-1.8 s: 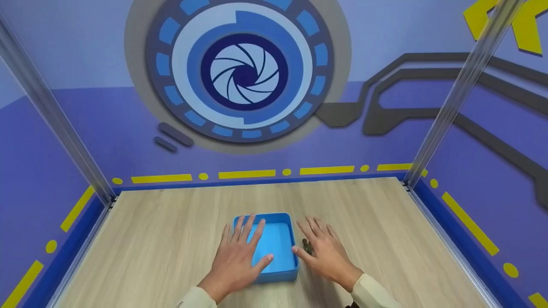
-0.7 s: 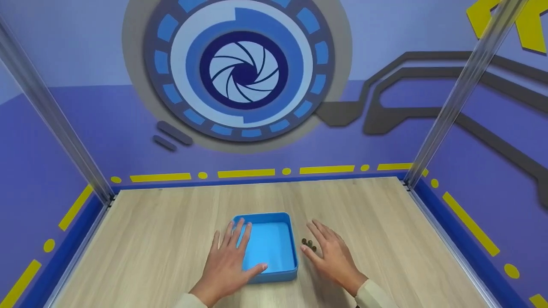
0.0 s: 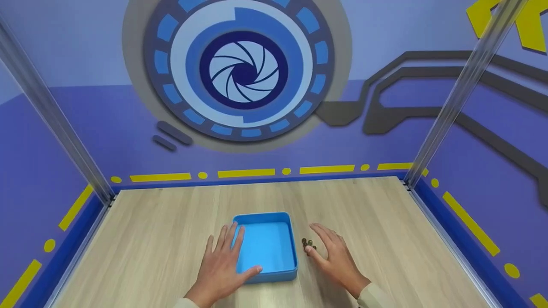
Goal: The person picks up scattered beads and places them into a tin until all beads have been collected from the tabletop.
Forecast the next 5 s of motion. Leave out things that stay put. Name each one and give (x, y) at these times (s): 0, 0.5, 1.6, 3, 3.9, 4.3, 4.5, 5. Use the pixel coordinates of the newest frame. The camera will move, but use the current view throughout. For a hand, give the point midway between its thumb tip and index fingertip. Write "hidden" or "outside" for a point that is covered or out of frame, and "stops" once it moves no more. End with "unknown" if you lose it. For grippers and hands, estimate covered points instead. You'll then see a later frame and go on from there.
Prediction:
right hand: (310, 237) (315, 238) (319, 240) (320, 246) stops

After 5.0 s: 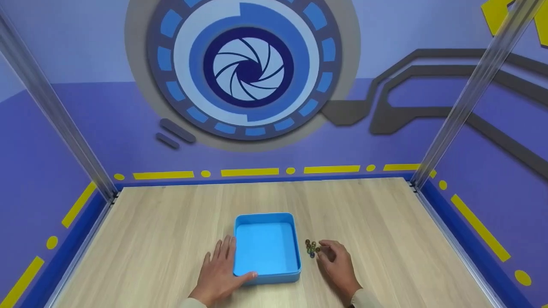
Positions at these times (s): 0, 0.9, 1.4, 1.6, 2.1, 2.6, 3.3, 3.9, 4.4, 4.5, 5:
dark glass bead: (318, 249) (318, 248) (318, 248) (317, 249) (319, 248) (320, 244) (316, 240) (312, 239) (310, 238) stops
right hand: (321, 250) (320, 250) (320, 251) (319, 252) (322, 250) (322, 247) (318, 242) (314, 241) (312, 240) stops

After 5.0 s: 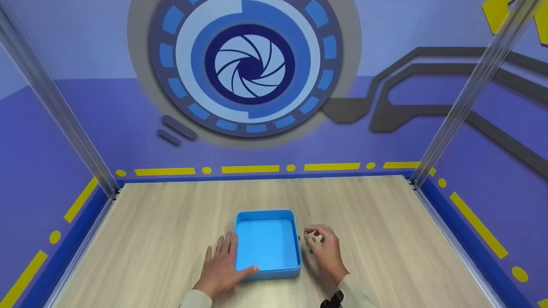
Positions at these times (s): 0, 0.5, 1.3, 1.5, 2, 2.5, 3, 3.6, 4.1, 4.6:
dark glass bead: (306, 233) (299, 232) (286, 232) (282, 233) (277, 233) (274, 232) (270, 232) (262, 232) (261, 233) (245, 254)
right hand: (308, 235) (304, 234) (291, 234) (288, 235) (283, 235) (280, 236) (276, 235) (270, 235) stops

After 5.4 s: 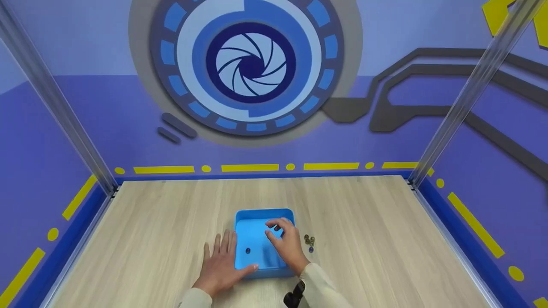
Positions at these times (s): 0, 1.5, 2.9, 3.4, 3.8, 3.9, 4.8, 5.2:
right hand: (268, 230) (287, 226) (294, 226) (298, 225) (301, 226) stops

